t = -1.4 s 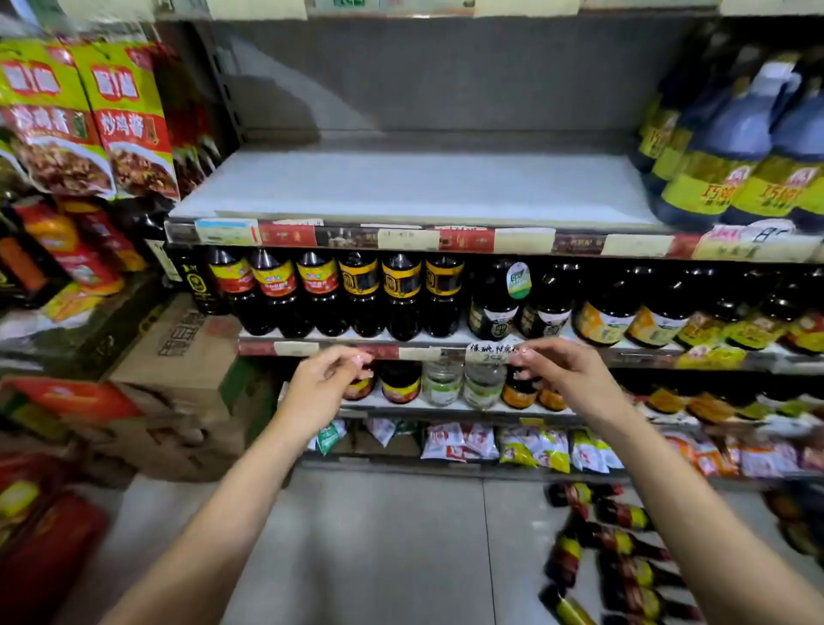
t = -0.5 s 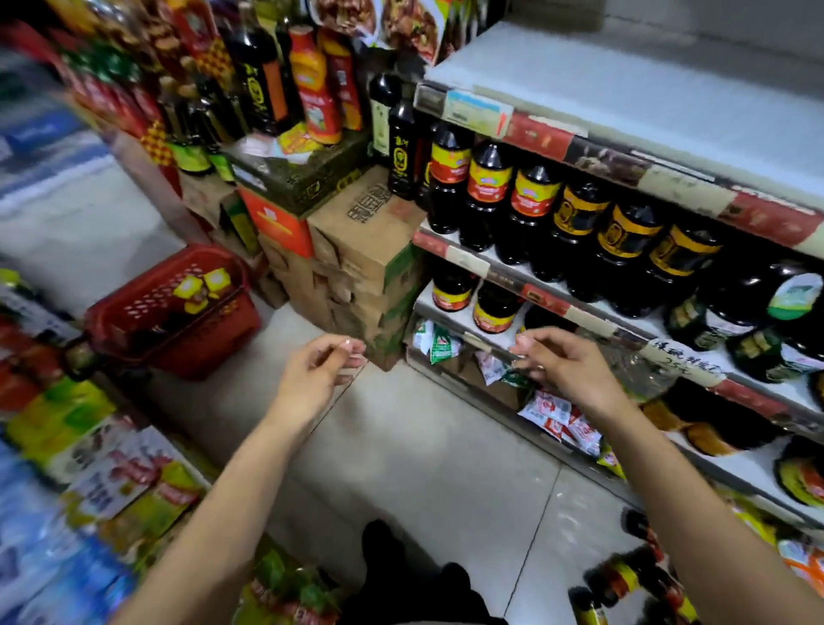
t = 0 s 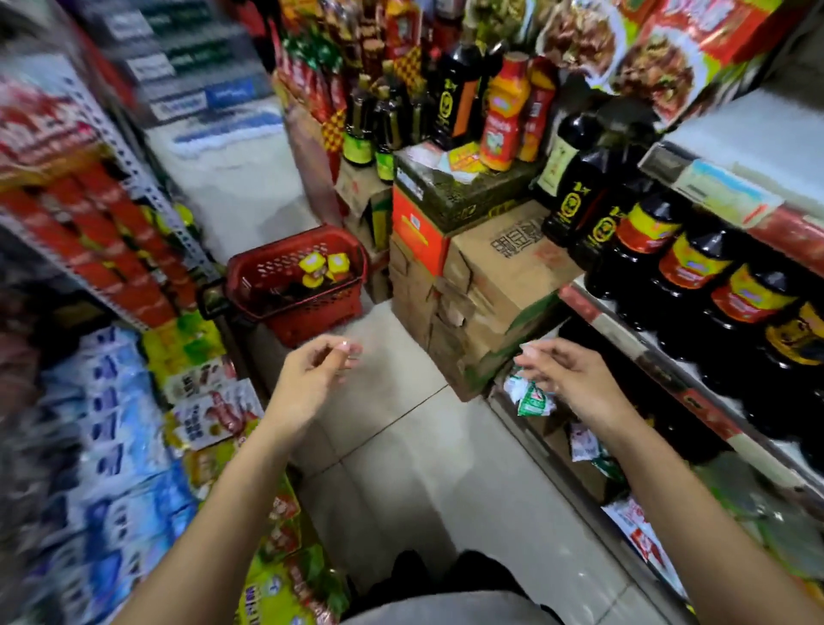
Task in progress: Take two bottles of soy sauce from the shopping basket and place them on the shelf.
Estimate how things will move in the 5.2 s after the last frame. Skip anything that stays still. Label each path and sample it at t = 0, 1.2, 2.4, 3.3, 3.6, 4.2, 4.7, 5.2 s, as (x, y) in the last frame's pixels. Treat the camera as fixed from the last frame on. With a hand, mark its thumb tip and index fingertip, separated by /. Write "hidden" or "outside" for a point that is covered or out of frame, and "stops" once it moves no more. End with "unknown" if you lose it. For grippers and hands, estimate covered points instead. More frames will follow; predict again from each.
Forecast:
black-capped soy sauce bottle with yellow label: hidden hidden (235, 223) (267, 305) (268, 304) (257, 275) (234, 221) (226, 154)
black-capped soy sauce bottle with yellow label: hidden hidden (252, 218) (289, 298) (291, 302) (282, 280) (273, 224) (270, 152)
left hand: (345, 343)/(360, 348) (217, 224)/(230, 223) (234, 233)/(238, 230) (272, 303)/(263, 306) (274, 302)/(266, 304) (263, 279)/(257, 275) (242, 224)/(235, 216) (231, 150)/(224, 141)
right hand: (526, 351)/(519, 350) (333, 196)/(330, 195) (282, 215)/(286, 215) (286, 299)/(289, 293) (284, 302)/(284, 297) (278, 281)/(278, 275) (267, 223)/(270, 218) (260, 141)/(266, 141)

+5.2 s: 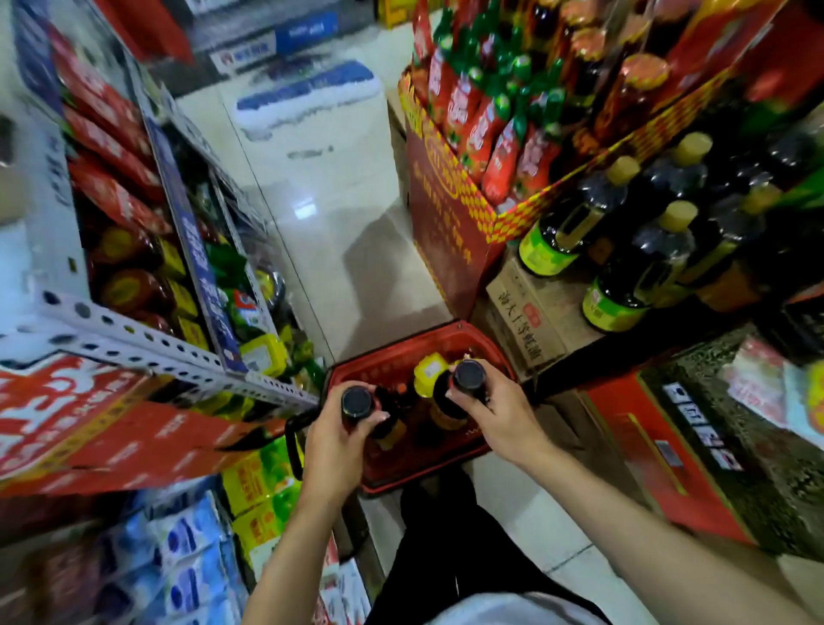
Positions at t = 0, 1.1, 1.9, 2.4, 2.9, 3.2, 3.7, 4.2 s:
black-capped soy sauce bottle with yellow label: (377, 417) (604, 594) outside hidden hidden hidden hidden hidden
black-capped soy sauce bottle with yellow label: (456, 394) outside hidden hidden hidden hidden hidden hidden
left hand: (387, 411)/(376, 391) (643, 621)/(670, 584) outside unknown
right hand: (444, 388)/(448, 369) outside unknown

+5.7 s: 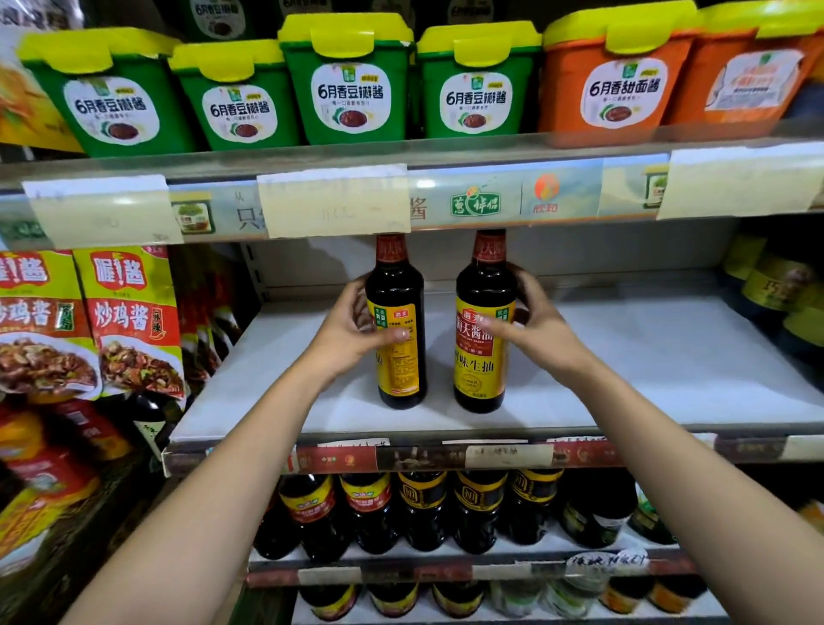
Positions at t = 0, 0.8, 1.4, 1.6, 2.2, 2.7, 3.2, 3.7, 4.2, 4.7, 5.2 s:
black-capped soy sauce bottle with yellow label: (397, 322) (394, 322) (394, 324) (394, 323) (393, 324) (392, 324) (368, 316) (315, 297) (291, 280) (283, 272) (284, 276)
black-capped soy sauce bottle with yellow label: (484, 322) (482, 322) (483, 322) (483, 320) (484, 321) (482, 319) (445, 312) (380, 293) (344, 277) (336, 271) (338, 272)
left hand: (408, 337)/(385, 282) (421, 386)/(386, 345) (422, 395)/(391, 346) (415, 398)/(394, 348) (417, 397)/(394, 351) (411, 401)/(393, 355) (394, 388)/(374, 348) (350, 360)/(327, 323) (319, 330)/(300, 302) (310, 313)/(295, 294) (307, 313)/(293, 292)
right hand: (475, 321)/(490, 269) (459, 391)/(493, 331) (456, 390)/(490, 334) (460, 391)/(490, 336) (458, 391)/(489, 336) (461, 393)/(491, 335) (433, 384)/(461, 328) (381, 355)/(408, 303) (348, 327)/(374, 285) (340, 314)/(369, 273) (341, 310)/(371, 272)

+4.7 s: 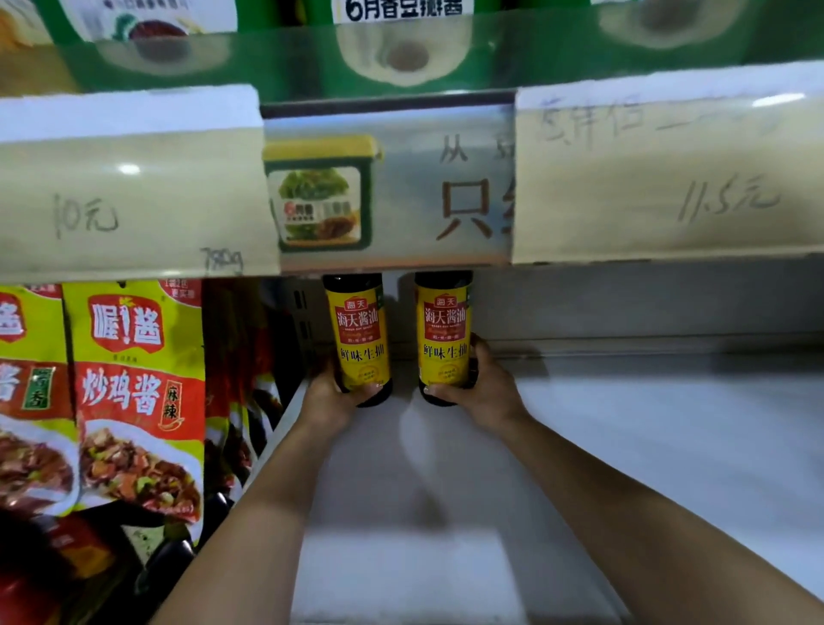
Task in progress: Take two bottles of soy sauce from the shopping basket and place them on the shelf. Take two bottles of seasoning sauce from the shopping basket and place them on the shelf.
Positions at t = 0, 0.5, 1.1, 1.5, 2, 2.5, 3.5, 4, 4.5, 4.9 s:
left hand: (380, 384)/(356, 355) (374, 383)/(354, 353) (368, 408)/(347, 383) (340, 489)/(331, 472) outside unknown
right hand: (426, 388)/(459, 330) (424, 381)/(460, 328) (441, 388)/(473, 345) (471, 451)/(478, 414) outside unknown

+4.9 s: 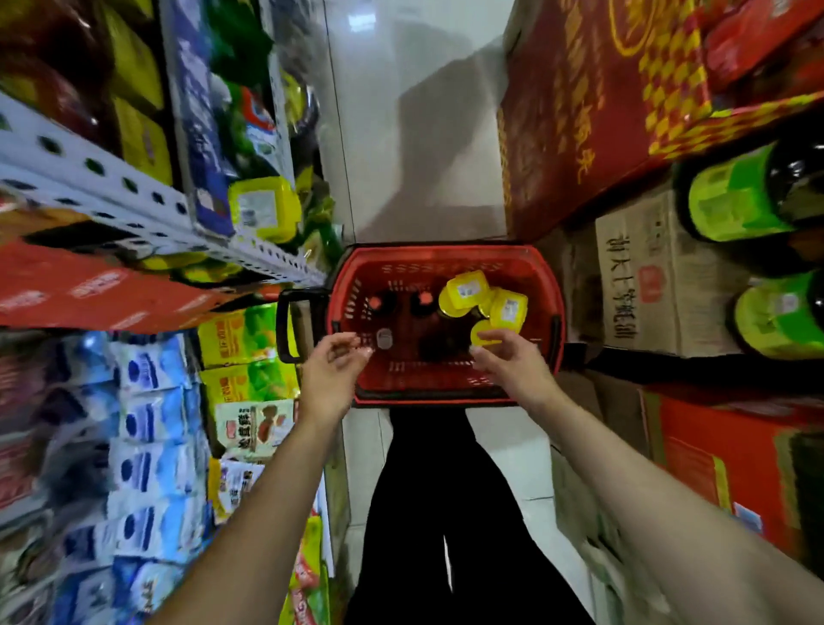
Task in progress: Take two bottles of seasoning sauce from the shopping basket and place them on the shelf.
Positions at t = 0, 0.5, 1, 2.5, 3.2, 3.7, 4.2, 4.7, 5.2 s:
dark seasoning bottle with orange-red cap: (382, 303) (382, 303) (379, 304) (379, 297) (596, 338) (712, 438) outside outside outside
dark seasoning bottle with orange-red cap: (422, 303) (422, 303) (423, 302) (537, 324) (770, 383) outside outside outside outside
left hand: (366, 353)/(358, 339) (392, 314)/(368, 300) (388, 305)/(374, 297) (391, 301)/(370, 273) outside/(670, 305) outside outside outside unknown
right hand: (469, 347)/(473, 339) (426, 318)/(436, 304) (414, 304)/(425, 290) (532, 324)/(559, 285) outside outside outside outside outside

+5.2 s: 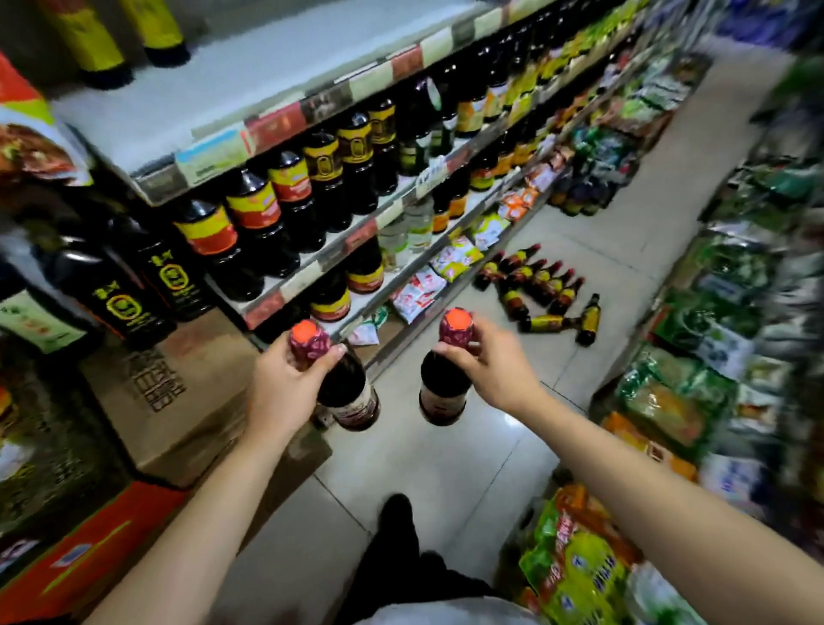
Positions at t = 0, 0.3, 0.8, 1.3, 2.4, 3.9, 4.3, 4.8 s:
dark seasoning bottle with orange-red cap: (337, 380) (397, 299) (427, 198) (434, 138) outside outside outside outside
dark seasoning bottle with orange-red cap: (447, 372) (484, 302) (503, 214) (507, 141) outside outside outside outside
left hand: (345, 346)/(332, 340) (403, 276)/(392, 271) (433, 184)/(425, 172) (425, 124)/(423, 113) outside (315, 23)/outside (323, 60)/(284, 29) (327, 48)/(280, 27)
right hand: (433, 343)/(445, 327) (475, 274)/(488, 268) (498, 191)/(505, 189) (494, 119)/(496, 128) outside outside (346, 46)/(328, 1) (348, 48)/outside

